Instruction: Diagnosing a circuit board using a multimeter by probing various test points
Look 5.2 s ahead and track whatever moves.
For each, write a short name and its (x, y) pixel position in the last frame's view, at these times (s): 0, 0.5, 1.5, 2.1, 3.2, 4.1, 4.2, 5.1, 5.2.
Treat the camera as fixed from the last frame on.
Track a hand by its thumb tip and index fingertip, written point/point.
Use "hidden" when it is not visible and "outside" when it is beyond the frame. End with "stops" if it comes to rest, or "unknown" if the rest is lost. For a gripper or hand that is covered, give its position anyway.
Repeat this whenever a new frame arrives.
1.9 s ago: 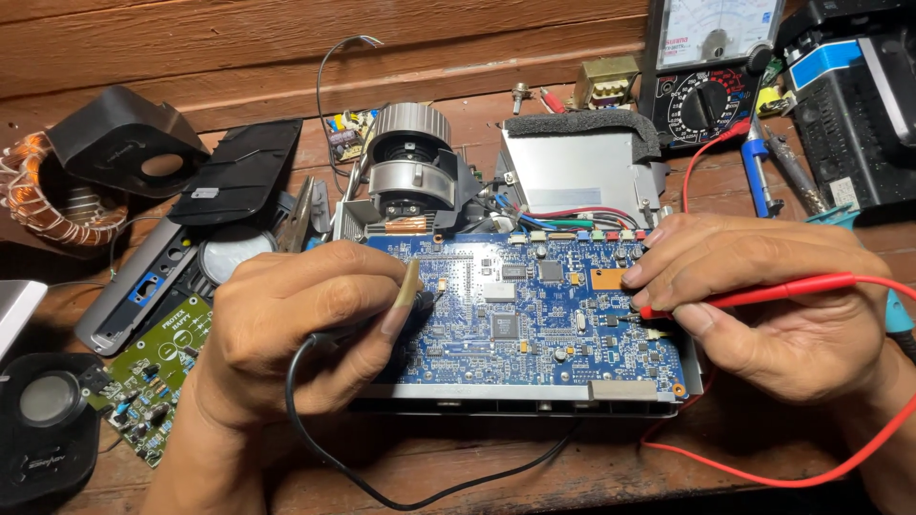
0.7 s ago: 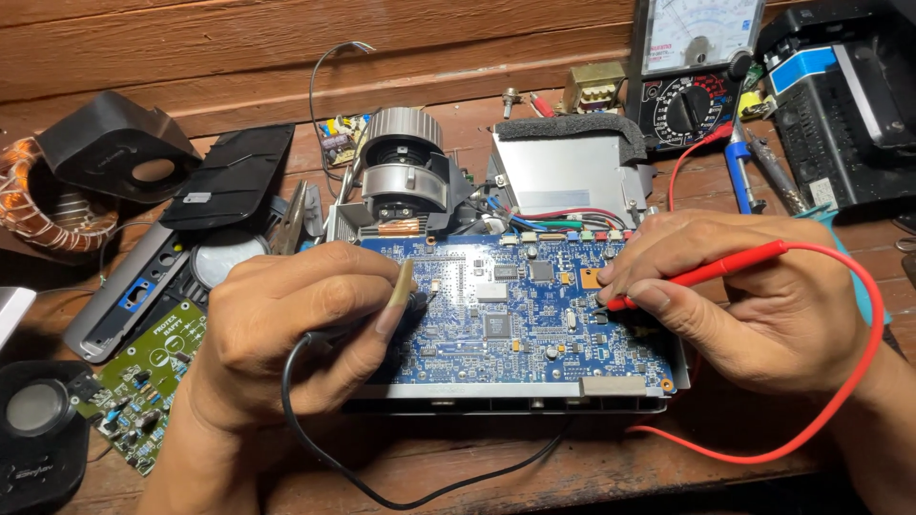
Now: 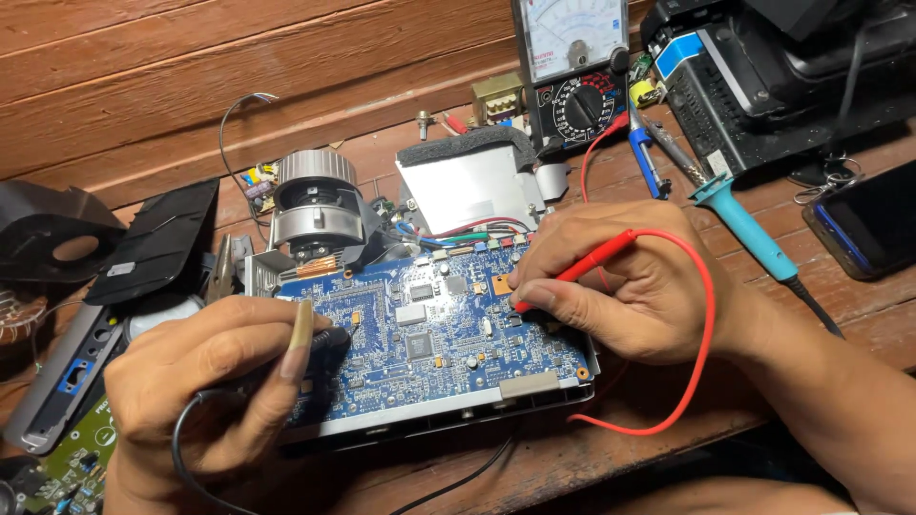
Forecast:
red multimeter probe: (581, 266) (584, 266) (608, 281) (605, 283) (607, 259) (605, 294) (604, 294) stops
left hand: (299, 350)/(303, 341) (300, 359)/(310, 347) (310, 347)/(316, 342) (309, 345)/(319, 339) (310, 345)/(316, 343) (314, 348)/(322, 341) (313, 345)/(321, 342) (310, 349)/(315, 347) (310, 349)/(315, 347)
right hand: (526, 292)/(521, 296) (531, 289)/(526, 302) (557, 302)/(540, 307) (550, 303)/(533, 308) (560, 280)/(538, 274) (547, 321)/(533, 310) (546, 321)/(532, 310) (543, 317)/(525, 311) (541, 319)/(523, 313)

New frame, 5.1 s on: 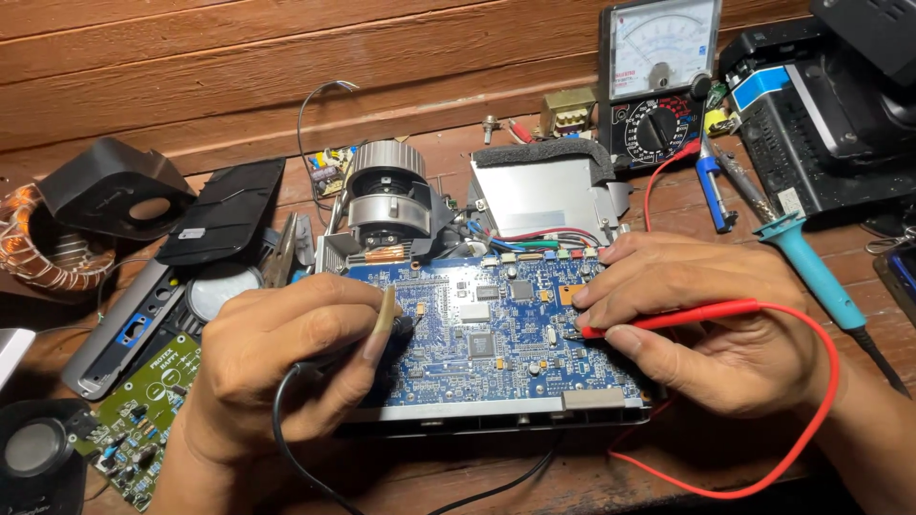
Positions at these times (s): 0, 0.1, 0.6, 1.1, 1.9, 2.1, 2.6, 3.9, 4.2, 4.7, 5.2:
red multimeter probe: (673, 318) (671, 317) (674, 315) (681, 307) (677, 311) (676, 311) (677, 306) (674, 307) (674, 308) (673, 310) (709, 263)
right hand: (610, 334)/(590, 326) (609, 336)/(588, 328) (614, 336)/(594, 325) (616, 319)/(595, 316) (613, 326)/(591, 323) (613, 327)/(591, 324) (617, 323)/(593, 323) (616, 322)/(590, 321) (616, 325)/(593, 320) (614, 326)/(591, 324) (657, 267)/(627, 252)

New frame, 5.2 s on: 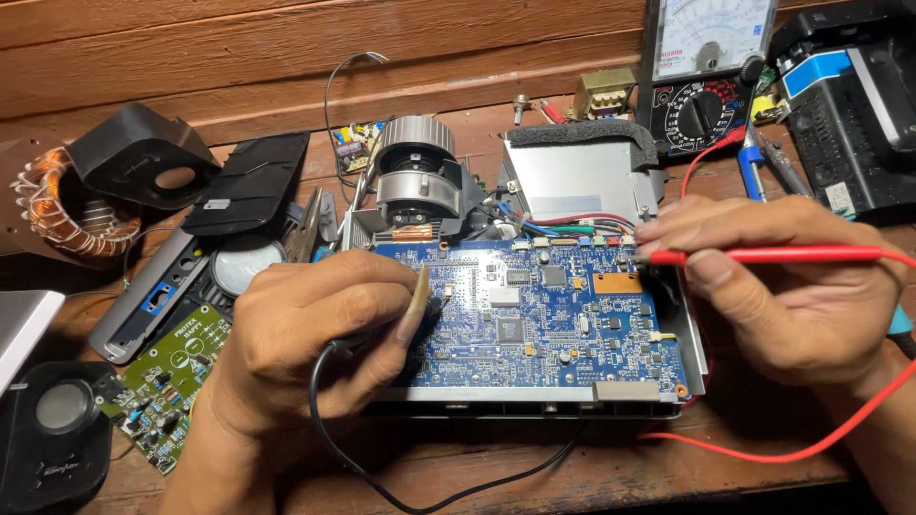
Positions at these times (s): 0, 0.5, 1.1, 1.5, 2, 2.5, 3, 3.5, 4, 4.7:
red multimeter probe: (759, 256) (718, 281) (709, 293) (706, 291) (705, 290) (706, 291) (703, 291) (705, 290) (700, 289) (698, 293)
right hand: (701, 258)/(667, 242) (652, 265)/(642, 250) (638, 263)/(632, 257) (635, 266)/(630, 259) (631, 268)/(630, 261) (628, 266)/(631, 260) (627, 265)/(627, 258) (627, 264)/(629, 258) (624, 267)/(627, 260) (626, 272)/(622, 260)

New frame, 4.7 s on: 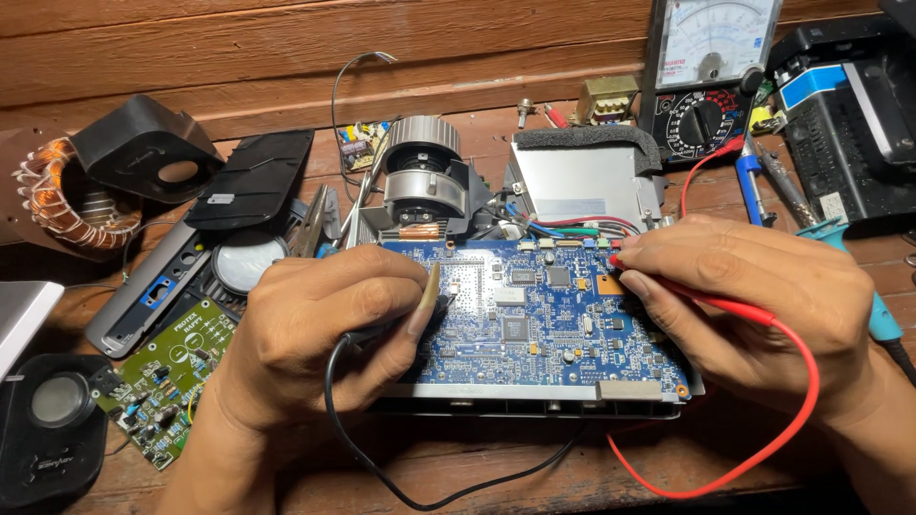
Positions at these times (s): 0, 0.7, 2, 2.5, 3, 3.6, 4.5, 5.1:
red multimeter probe: (698, 295) (691, 294) (689, 293) (688, 294) (690, 293) (686, 297) (722, 272) (758, 227)
right hand: (627, 273)/(624, 261) (622, 279)/(616, 259) (615, 282)/(614, 261) (618, 279)/(617, 262) (618, 279)/(619, 264) (614, 283)/(613, 262) (663, 252)/(647, 240) (698, 223)/(678, 238)

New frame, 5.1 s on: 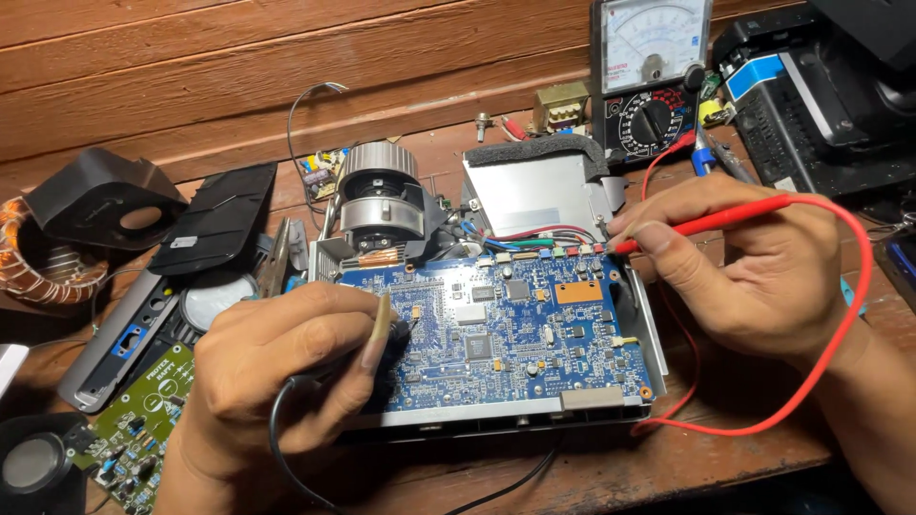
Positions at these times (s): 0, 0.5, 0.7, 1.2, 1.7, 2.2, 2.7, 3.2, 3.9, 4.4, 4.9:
red multimeter probe: (701, 223) (695, 264) (693, 266) (695, 268) (700, 262) (697, 264) (696, 264) (697, 262) (697, 259) (591, 211) (582, 205)
black multimeter probe: (343, 359) (343, 366) (341, 366) (342, 363) (342, 363) (345, 363) (346, 364) (346, 362) (348, 360) (308, 326) (318, 278)
bundle of colored wires: (544, 237) (544, 237) (544, 237) (544, 237) (544, 237) (544, 237) (544, 237) (544, 237) (544, 237) (518, 243) (511, 238)
left hand: (374, 344)/(376, 343) (376, 343)/(377, 342) (378, 341)/(378, 344) (378, 341)/(378, 344) (377, 345)/(379, 344) (377, 343)/(378, 346) (379, 341)/(380, 344) (377, 341)/(377, 343) (378, 343)/(379, 341) (337, 315)/(356, 297) (343, 271)/(352, 253)
right hand: (645, 224)/(630, 240) (636, 254)/(623, 248) (633, 254)/(622, 247) (630, 257)/(620, 248) (638, 253)/(624, 244) (631, 256)/(620, 244) (630, 254)/(618, 246) (630, 253)/(619, 245) (634, 250)/(619, 251) (535, 246)/(522, 218) (533, 232)/(515, 217)

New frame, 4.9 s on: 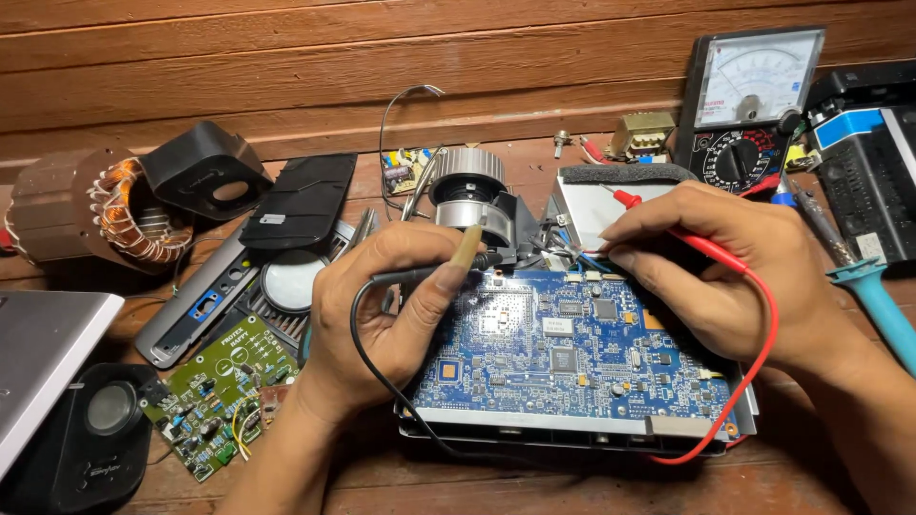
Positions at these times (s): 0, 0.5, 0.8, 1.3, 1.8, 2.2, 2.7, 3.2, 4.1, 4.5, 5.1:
red multimeter probe: (681, 233) (700, 226) (703, 226) (722, 235) (722, 264) (727, 253) (722, 235) (725, 238) (730, 237) (733, 257) (736, 259)
black multimeter probe: (429, 272) (429, 266) (430, 267) (428, 268) (429, 270) (429, 269) (428, 270) (429, 271) (420, 263) (461, 246) (507, 188)
bundle of colored wires: (594, 256) (602, 251) (604, 253) (609, 261) (608, 267) (612, 264) (616, 255) (617, 257) (622, 258) (615, 267) (621, 269)
left hand: (456, 268)/(462, 252) (455, 265)/(462, 245) (455, 267)/(465, 247) (452, 266)/(462, 249) (452, 267)/(466, 249) (451, 268)/(464, 256) (451, 269)/(464, 257) (453, 269)/(466, 253) (441, 261)/(456, 242) (526, 247)/(518, 205) (563, 238)/(539, 235)
right hand: (624, 253)/(609, 236) (638, 241)/(625, 234) (629, 242)/(634, 229) (673, 256)/(644, 248) (673, 286)/(643, 284) (669, 273)/(641, 262) (687, 249)/(649, 234) (656, 252)/(644, 241) (659, 263)/(653, 240) (665, 285)/(656, 268) (665, 279)/(656, 272)

